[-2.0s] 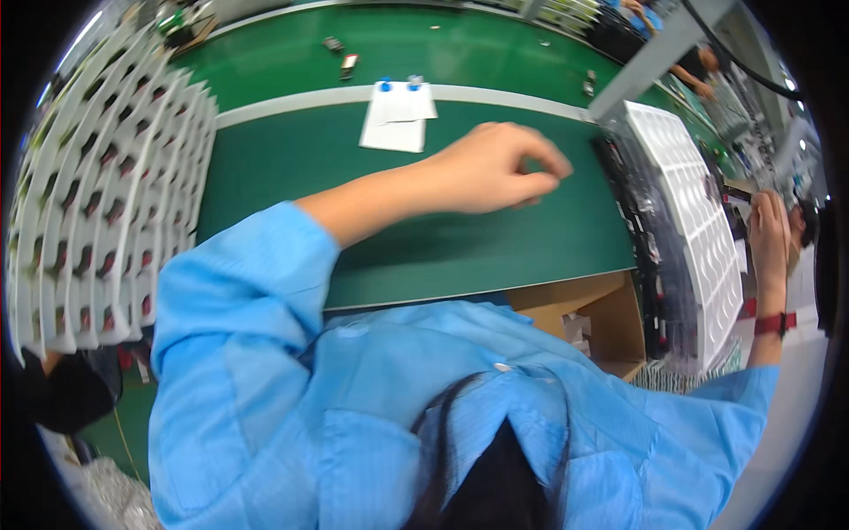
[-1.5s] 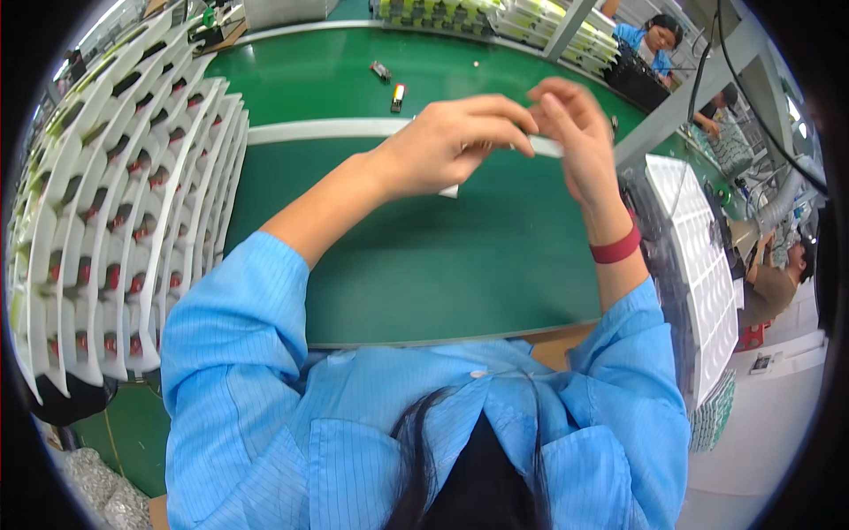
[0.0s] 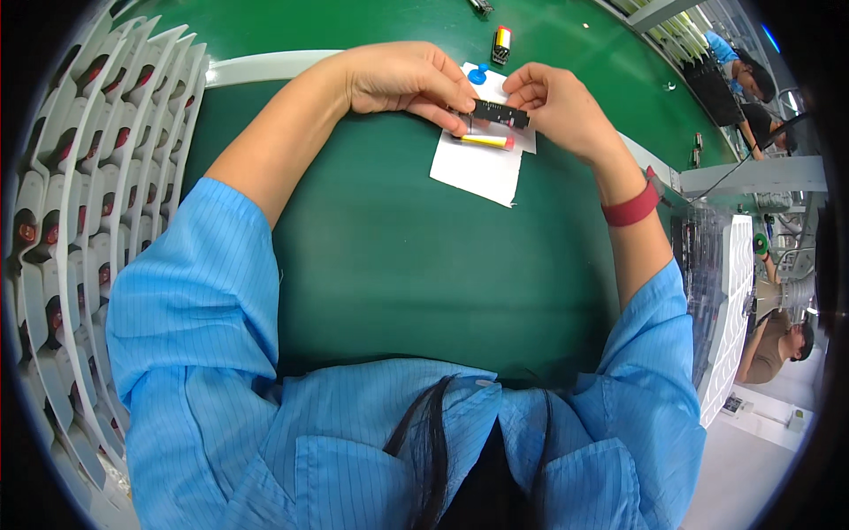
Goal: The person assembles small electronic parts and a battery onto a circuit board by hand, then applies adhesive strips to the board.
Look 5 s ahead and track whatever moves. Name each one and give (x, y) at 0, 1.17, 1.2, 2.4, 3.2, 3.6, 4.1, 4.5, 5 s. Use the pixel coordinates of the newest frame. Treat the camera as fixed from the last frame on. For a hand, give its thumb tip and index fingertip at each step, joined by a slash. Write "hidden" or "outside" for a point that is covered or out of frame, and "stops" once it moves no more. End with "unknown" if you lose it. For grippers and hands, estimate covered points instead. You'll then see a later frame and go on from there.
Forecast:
black circuit board with wired battery: (494, 123) (516, 106) (517, 108) (516, 131) (530, 122) (539, 113) (520, 95) (531, 85) (536, 106)
white adhesive strip: hidden (518, 101) (519, 102) (505, 119) (525, 116) (528, 106) (537, 129) (634, 103) (634, 103)
left hand: (472, 99)/(479, 107) (502, 82)/(510, 100) (503, 82)/(510, 100) (524, 108)/(524, 126) (539, 112)/(551, 121) (547, 118)/(548, 106) (527, 99)/(535, 97) (519, 77)/(542, 83) (520, 98)/(538, 99)
right hand: (520, 106)/(515, 94) (552, 96)/(565, 92) (552, 97)/(565, 92) (551, 101)/(551, 87) (566, 100)/(575, 76) (560, 98)/(576, 94) (572, 105)/(591, 98) (570, 86)/(538, 63) (578, 104)/(557, 74)

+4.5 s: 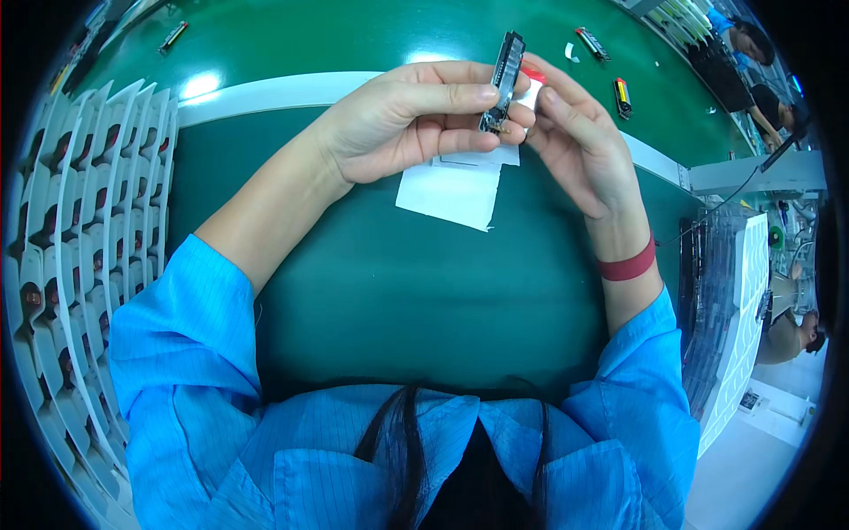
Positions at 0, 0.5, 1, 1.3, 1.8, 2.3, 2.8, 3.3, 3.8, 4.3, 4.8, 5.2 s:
black circuit board with wired battery: (512, 87) (519, 111) (521, 112) (524, 111) (525, 113) (517, 119) (509, 118) outside (267, 26) (310, 27) stops
black circuit board with wired battery: hidden hidden hidden hidden hidden hidden hidden hidden (769, 321) (757, 301) (576, 191) (507, 108)
left hand: (487, 84)/(521, 86) (492, 108)/(519, 104) (508, 130)/(516, 106) (510, 130)/(517, 107) (513, 138)/(517, 111) (521, 150)/(517, 128) (501, 141)/(501, 122) (273, 32)/(268, 12) (254, 29)/(239, 19) (249, 14)/outside (548, 192)/(585, 168) (481, 85)/(488, 87)
right hand: (554, 87)/(518, 61) (563, 108)/(540, 73) (536, 107)/(545, 79) (531, 106)/(544, 78) (528, 104)/(543, 76) (537, 106)/(533, 85) (523, 105)/(522, 93) (532, 114)/(529, 94) (777, 312)/(776, 306) (776, 296)/(780, 297) (615, 182)/(594, 195) (530, 116)/(520, 116)

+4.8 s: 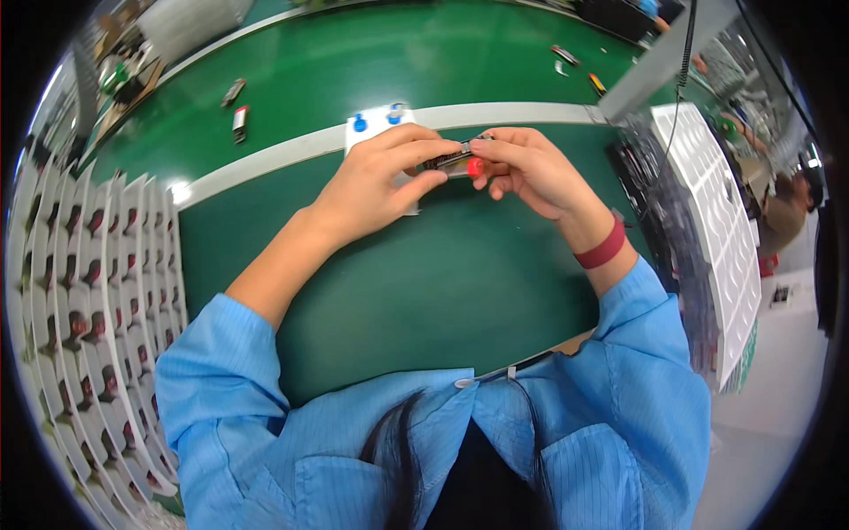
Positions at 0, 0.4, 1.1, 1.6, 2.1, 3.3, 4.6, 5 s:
black circuit board with wired battery: (455, 160) (391, 129) (355, 150) (356, 174) (394, 138) (396, 145) (404, 136) (403, 138)
white adhesive strip: hidden hidden hidden (386, 161) (391, 131) (384, 133) (391, 127) (392, 128)
left hand: (433, 170)/(450, 140) (369, 121)/(378, 121) (329, 135)/(343, 135) (338, 156)/(349, 159) (371, 128)/(388, 131) (378, 137)/(386, 139) (404, 142)/(412, 134) (402, 144)/(416, 135)
right hand: (481, 139)/(475, 158) (404, 127)/(404, 131) (391, 146)/(387, 131) (422, 154)/(422, 145) (421, 108)/(430, 98) (409, 117)/(419, 100) (408, 110)/(416, 86) (411, 112)/(417, 79)

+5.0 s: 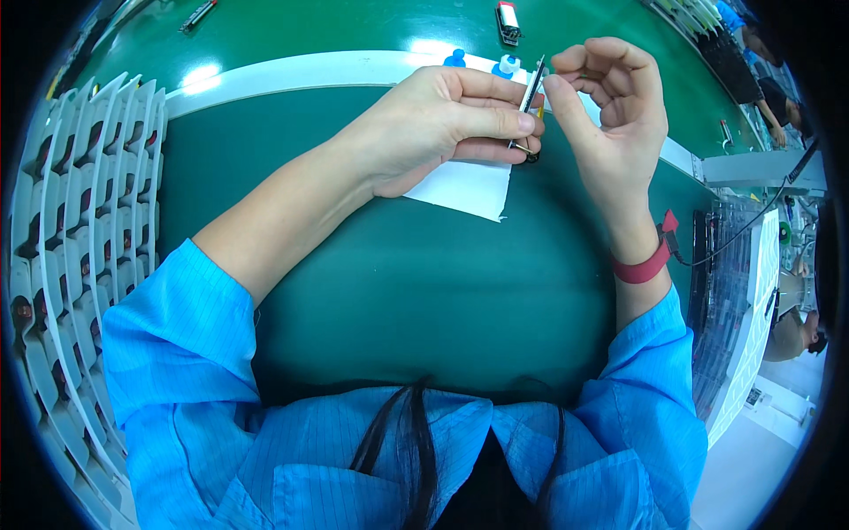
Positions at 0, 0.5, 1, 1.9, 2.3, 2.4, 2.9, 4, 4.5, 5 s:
black circuit board with wired battery: (529, 109) (521, 71) (532, 72) (535, 96) (524, 89) (526, 91) (536, 98) (293, 7) (300, 6) (300, 6)
black circuit board with wired battery: hidden hidden (164, 71) (164, 71) (164, 71) (164, 71) (164, 71) (164, 71) (164, 71) (349, 80)
white adhesive strip: (531, 93) (600, 63) (707, 91) stops
left hand: (529, 118)/(541, 109) (509, 73)/(534, 72) (493, 65)/(521, 65) (521, 117)/(529, 94) (527, 133)/(531, 104) (524, 135)/(523, 106) (527, 147)/(535, 105) (306, 5)/outside (217, 19)/(205, 27) (348, 70)/(358, 50)
right hand: (553, 80)/(583, 44) (607, 76)/(627, 54) (578, 86)/(556, 38) (541, 86)/(566, 72) (530, 83)/(563, 71) (526, 83)/(560, 67) (563, 84)/(575, 67) (549, 81)/(553, 61) (484, 121)/(480, 89) (482, 102)/(478, 71)

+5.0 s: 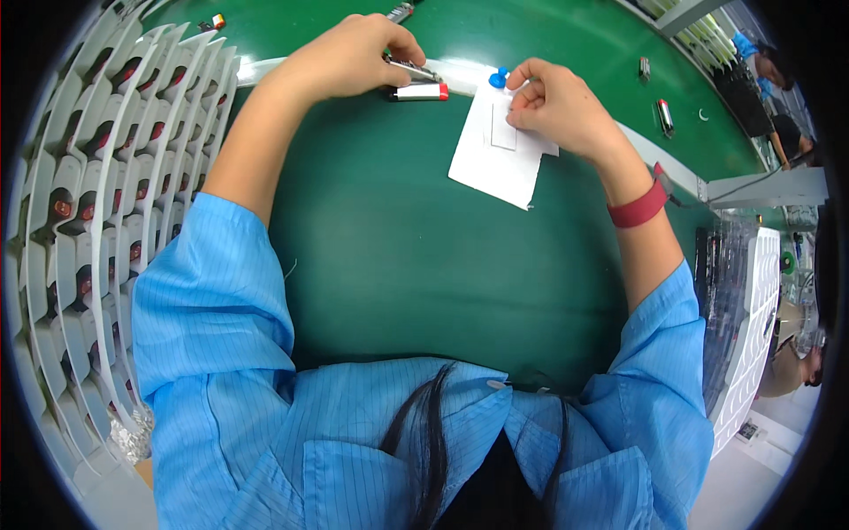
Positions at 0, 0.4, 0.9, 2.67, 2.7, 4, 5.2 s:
black circuit board with wired battery: (418, 79) (489, 147) (533, 123) (555, 126) (554, 129) (572, 125) (562, 104)
left hand: (411, 73)/(419, 58) (477, 132)/(493, 136) (523, 109)/(529, 110) (554, 129)/(559, 124) (554, 130)/(558, 123) (560, 136)/(565, 130) (539, 102)/(550, 98)
right hand: (518, 115)/(516, 89) (521, 112)/(517, 88) (595, 106)/(599, 88) (573, 98)/(582, 91) (572, 100)/(582, 93) (584, 99)/(597, 99) (579, 101)/(578, 76)

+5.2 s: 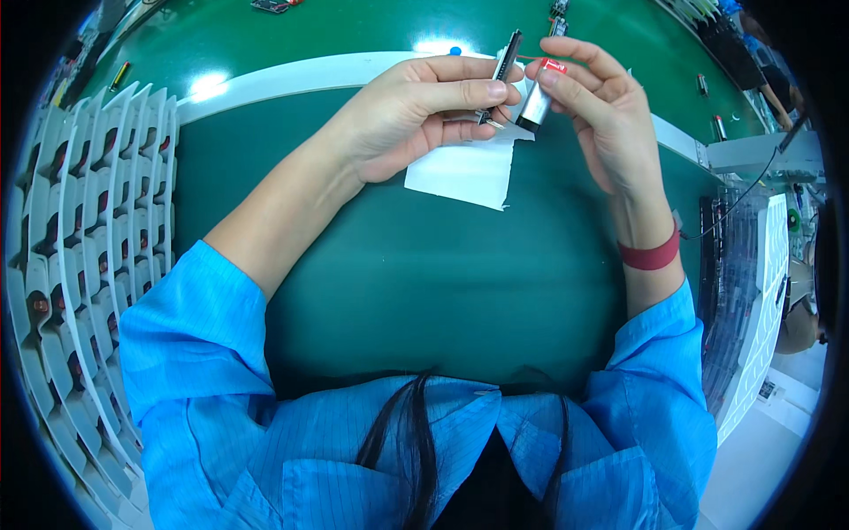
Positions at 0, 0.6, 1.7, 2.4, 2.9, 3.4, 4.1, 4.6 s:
black circuit board with wired battery: (517, 86) (523, 102) (515, 98) (300, 28) stops
black circuit board with wired battery: (273, 5) (273, 5) (273, 5) (273, 5) outside (518, 78) (502, 108) (509, 102)
left hand: (496, 83)/(512, 75) (514, 114)/(524, 97) (524, 137)/(525, 116) outside outside (464, 89)/(482, 61) (468, 98)/(493, 75) (478, 99)/(483, 102)
right hand: (547, 74)/(542, 44) (523, 86)/(560, 62) (547, 83)/(554, 54) (552, 65)/(544, 66) (552, 70)/(544, 68) (533, 86)/(517, 63) (541, 110)/(533, 91) (535, 116)/(520, 85)

